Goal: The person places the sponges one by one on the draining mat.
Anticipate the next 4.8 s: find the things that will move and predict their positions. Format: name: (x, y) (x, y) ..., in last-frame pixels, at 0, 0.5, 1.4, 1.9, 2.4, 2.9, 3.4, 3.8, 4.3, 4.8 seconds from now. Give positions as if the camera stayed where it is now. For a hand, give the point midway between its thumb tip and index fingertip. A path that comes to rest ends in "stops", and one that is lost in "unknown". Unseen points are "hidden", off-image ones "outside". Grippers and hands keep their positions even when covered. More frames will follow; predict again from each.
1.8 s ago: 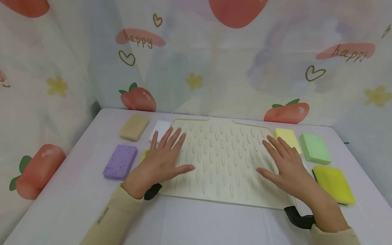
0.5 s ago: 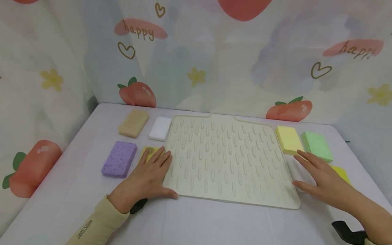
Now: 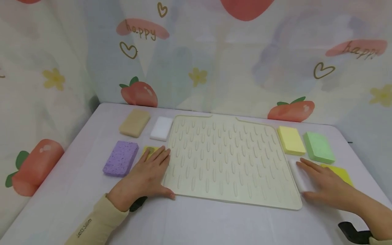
white sponge: (303, 176) (303, 176) (301, 170) (278, 166) (262, 165) (248, 165) (235, 164) (225, 164) (224, 165) (218, 169)
right hand: (304, 178) (303, 178) (299, 171) (277, 165) (260, 165) (247, 164) (235, 164) (226, 164) (224, 166) (217, 170)

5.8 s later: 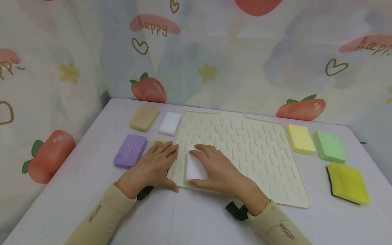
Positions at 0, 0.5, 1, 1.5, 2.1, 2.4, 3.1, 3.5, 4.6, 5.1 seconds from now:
white sponge: (197, 165) (190, 163) (189, 165) stops
right hand: (197, 165) (191, 163) (190, 165) (190, 166) (194, 164) (197, 166) (196, 168) (217, 161) (266, 163) (281, 165)

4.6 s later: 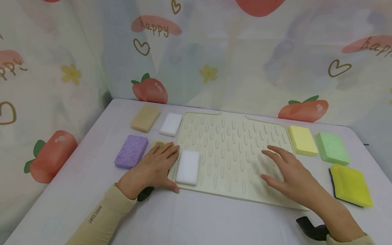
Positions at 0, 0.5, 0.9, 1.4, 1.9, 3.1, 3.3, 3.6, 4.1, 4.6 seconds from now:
right hand: (267, 164) (283, 167) (296, 168) (312, 170) (321, 173) (344, 179) (347, 180) (347, 179) unknown

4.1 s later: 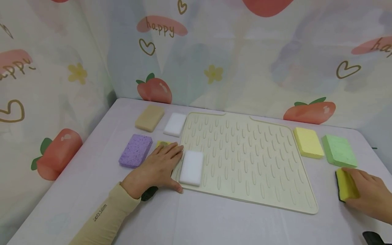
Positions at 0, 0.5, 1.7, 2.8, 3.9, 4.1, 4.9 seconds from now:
yellow sponge with dark scouring side: (353, 186) (352, 185) (326, 173) (305, 169) (281, 167) (276, 167) (258, 168)

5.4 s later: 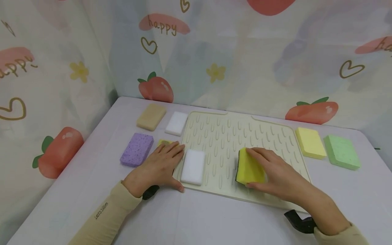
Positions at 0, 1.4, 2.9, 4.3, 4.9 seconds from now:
yellow sponge with dark scouring side: (251, 167) (227, 171) stops
right hand: (252, 167) (227, 170) (236, 166) (290, 156) (309, 153)

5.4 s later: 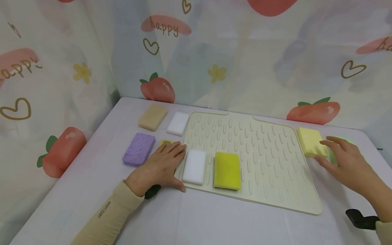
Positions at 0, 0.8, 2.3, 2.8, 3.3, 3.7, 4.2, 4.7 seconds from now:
light green sponge: (344, 151) (341, 150) hidden (339, 150) (340, 149) (338, 146) (332, 144) (323, 143)
right hand: (324, 149) (338, 146) unknown

